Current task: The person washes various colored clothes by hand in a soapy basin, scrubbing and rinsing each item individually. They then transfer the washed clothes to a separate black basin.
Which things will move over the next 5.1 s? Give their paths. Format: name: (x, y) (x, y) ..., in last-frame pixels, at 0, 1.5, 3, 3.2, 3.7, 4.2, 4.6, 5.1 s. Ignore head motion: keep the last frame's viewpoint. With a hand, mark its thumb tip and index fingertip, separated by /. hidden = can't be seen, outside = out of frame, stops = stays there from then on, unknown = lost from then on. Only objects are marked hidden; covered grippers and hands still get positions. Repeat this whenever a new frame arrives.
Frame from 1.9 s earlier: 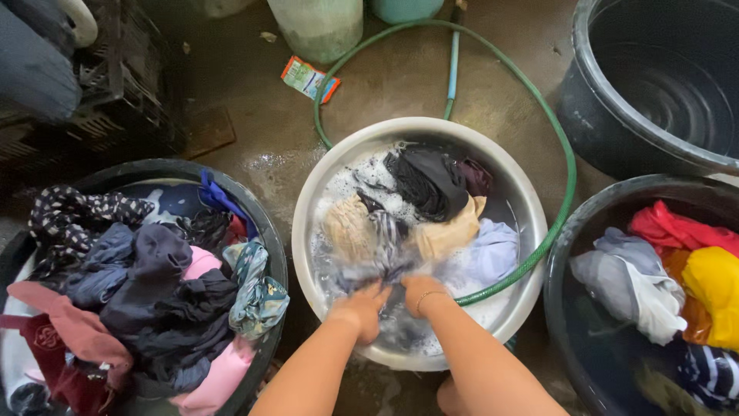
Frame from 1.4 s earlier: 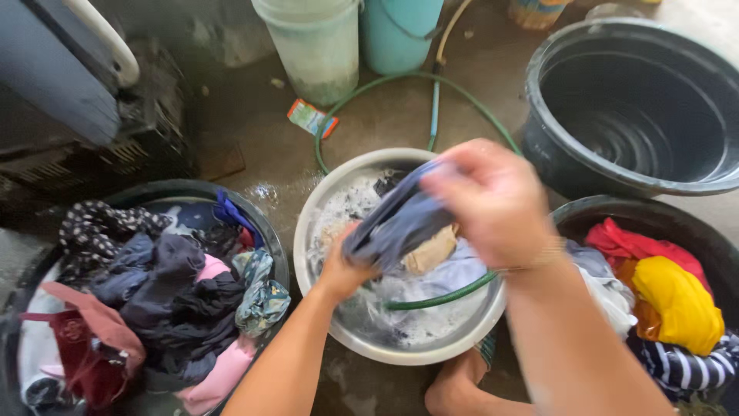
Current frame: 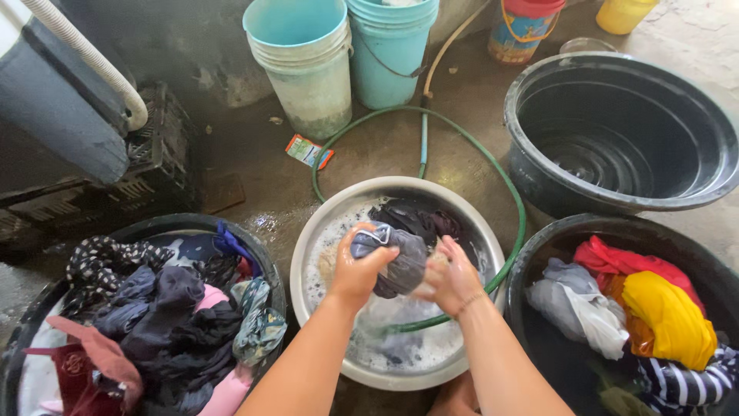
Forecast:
grey-blue garment: (393, 259) (413, 280) (622, 322) stops
light blue garment: hidden hidden (402, 231) (397, 254) (406, 294) (380, 298) (386, 257) (385, 288)
left hand: (396, 249)/(381, 227) (390, 256)/(403, 252) (358, 259)/(370, 253) (287, 219)/(281, 234) (370, 329)/(373, 299) (349, 296)/(352, 296) (345, 243)/(350, 240) (352, 263)/(347, 262)
right hand: (443, 236)/(418, 247) (389, 267)/(393, 269) (410, 198)/(417, 193) (462, 210)/(477, 199) (391, 327)/(393, 307) (378, 264)/(387, 260) (416, 237)/(430, 222) (401, 324)/(404, 309)

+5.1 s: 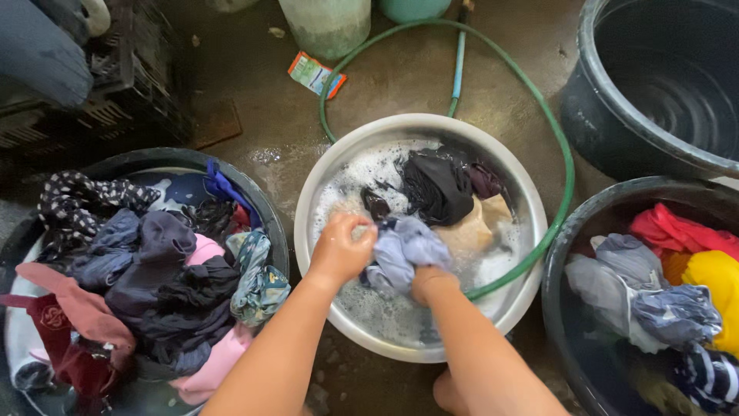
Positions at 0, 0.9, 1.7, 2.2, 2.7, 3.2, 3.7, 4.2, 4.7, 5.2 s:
light blue garment: (406, 252) (454, 213) (410, 214) (461, 234) (417, 247) (438, 211) (438, 237) (422, 243) (640, 268) (686, 313)
left hand: (374, 229)/(368, 225) (437, 236)/(431, 194) (387, 211)/(414, 191) (460, 227)/(457, 226) (431, 229)/(463, 230) (411, 186)/(430, 178) (417, 203)/(430, 203) (434, 220)/(455, 221) (457, 225)/(454, 203) (366, 249)/(362, 239)
right hand: (419, 290)/(423, 272) (550, 214)/(548, 232) (462, 191)/(422, 188) (535, 203)/(468, 190) (429, 275)/(430, 255) (494, 211)/(526, 157) (493, 217)/(482, 202) (418, 296)/(440, 283) (636, 244)/(626, 201) (434, 255)/(443, 233)

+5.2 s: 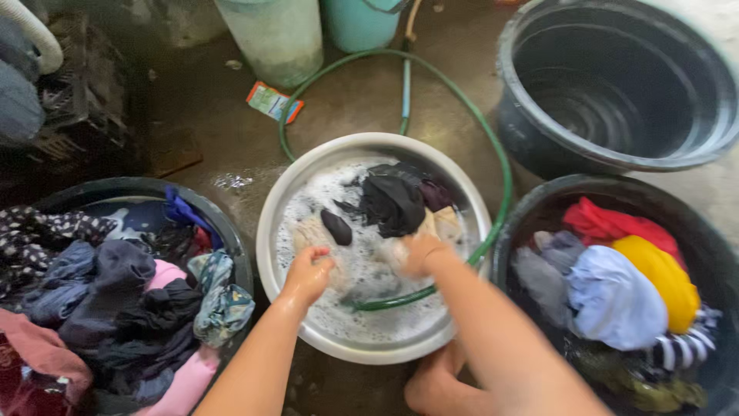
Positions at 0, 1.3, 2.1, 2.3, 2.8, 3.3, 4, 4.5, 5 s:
large black garment: (393, 202) (363, 241) (354, 245) (360, 245) (384, 193) (363, 256) (359, 248) (371, 198) (366, 258)
left hand: (329, 262)/(326, 253) (310, 218)/(337, 219) (337, 310)/(345, 288) (344, 311)/(350, 284) (328, 250)/(323, 238) (280, 212)/(281, 225) (355, 291)/(350, 246) (322, 223)/(315, 211) (256, 230)/(253, 185)
right hand: (394, 262)/(402, 240) (408, 167)/(406, 148) (371, 286)/(369, 262) (373, 286)/(375, 274) (423, 129)/(418, 120) (451, 207)/(451, 210) (368, 274)/(386, 247) (440, 144)/(424, 142) (451, 241)/(470, 209)

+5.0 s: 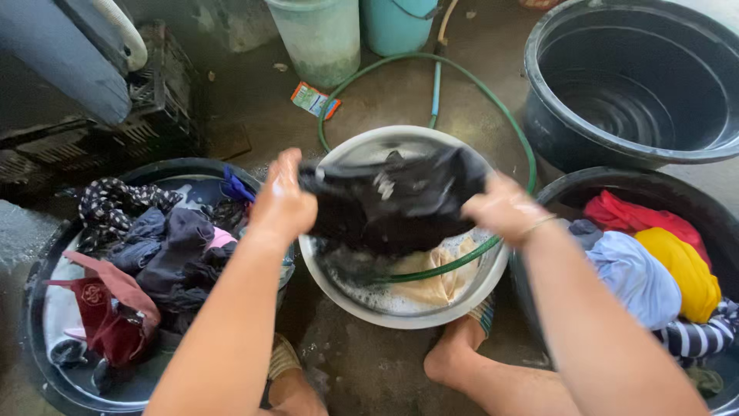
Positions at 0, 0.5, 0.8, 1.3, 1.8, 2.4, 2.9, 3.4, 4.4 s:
large black garment: (393, 202) (384, 235) (381, 240) (422, 190) (387, 207) (380, 231) (378, 206) (461, 149) (413, 223)
left hand: (304, 190)/(305, 154) (379, 289)/(367, 247) (379, 290)/(369, 248) (369, 253)/(360, 235) (311, 181)/(305, 175) (383, 266)/(369, 224) (365, 265)/(330, 219) (368, 172)/(363, 160) (363, 188)/(412, 194)
right hand: (464, 208)/(482, 184) (385, 284)/(396, 228) (399, 283)/(412, 270) (471, 188)/(465, 161) (476, 172)/(476, 175) (392, 263)/(397, 228) (402, 168)/(402, 166) (630, 85)/(596, 101) (456, 203)/(431, 202)

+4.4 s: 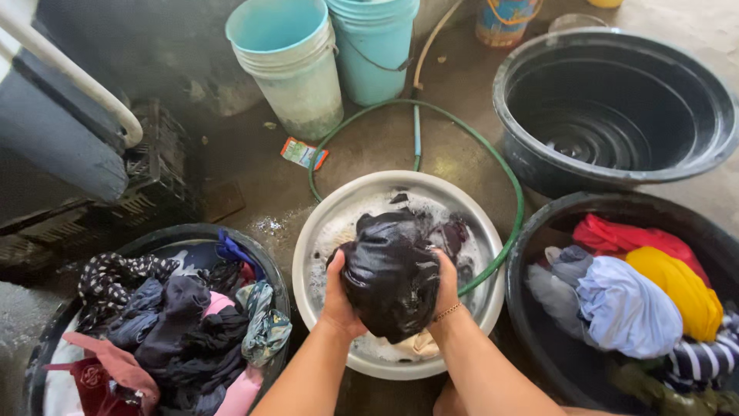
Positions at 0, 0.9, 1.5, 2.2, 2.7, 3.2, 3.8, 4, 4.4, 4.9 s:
large black garment: (389, 275) (392, 272) (397, 270) (391, 290) (391, 289) (546, 211) (596, 232) stops
small black garment: (391, 224) (391, 224) (391, 224) (391, 224) (391, 224) (391, 224) (392, 236) (377, 247) (371, 204) (392, 261)
dark maroon garment: (450, 237) (450, 237) (450, 237) (450, 237) (450, 237) (450, 237) (450, 237) (450, 237) (395, 249) (366, 287)
left hand: (335, 248)/(384, 247) (347, 251)/(368, 248) (347, 251)/(360, 232) (377, 224)/(398, 236) (406, 282)/(409, 281) (362, 251)/(362, 246) (351, 288)/(350, 287) (348, 285)/(348, 289) (358, 265)/(371, 264) (321, 280)/(313, 279)
right hand: (430, 248)/(406, 250) (415, 264)/(421, 246) (438, 250)/(416, 240) (379, 299)/(359, 272) (371, 375)/(370, 366) (530, 219)/(546, 190) (394, 281)/(389, 260) (377, 271)/(374, 257) (372, 192)/(384, 181) (403, 251)/(403, 236)

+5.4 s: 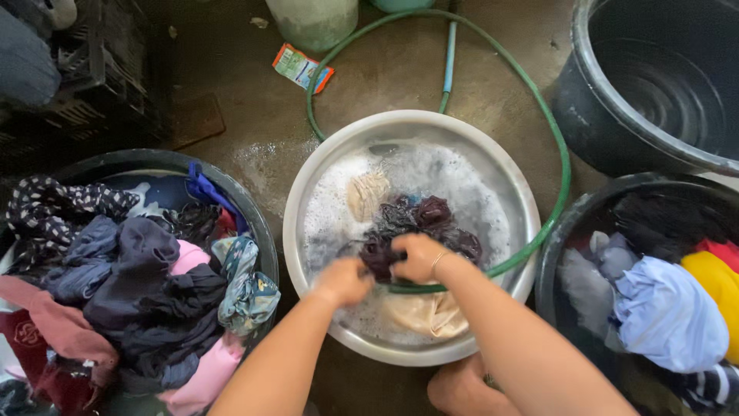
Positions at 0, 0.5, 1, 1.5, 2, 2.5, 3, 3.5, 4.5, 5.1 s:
small black garment: (393, 231) (482, 242) (434, 235) (432, 210) (452, 216) (457, 239) (442, 268) (469, 265) (663, 335) (663, 335)
dark maroon garment: (439, 225) (439, 225) (439, 225) (439, 225) (439, 225) (439, 225) (439, 225) (439, 225) (367, 253) (390, 206)
left hand: (372, 285)/(362, 263) (398, 218)/(390, 198) (389, 195)/(385, 171) (378, 208)/(410, 188) (424, 204)/(430, 192) (400, 209)/(425, 190) (411, 215)/(441, 222) (449, 241)/(445, 245) (345, 233)/(340, 227) (321, 190)/(338, 188)
right hand: (390, 270)/(389, 251) (571, 215)/(564, 202) (466, 201)/(405, 198) (488, 164)/(462, 152) (505, 187)/(453, 185) (472, 197)/(471, 178) (426, 281)/(444, 273) (471, 232)/(482, 238) (366, 256)/(370, 233) (421, 182)/(420, 147)

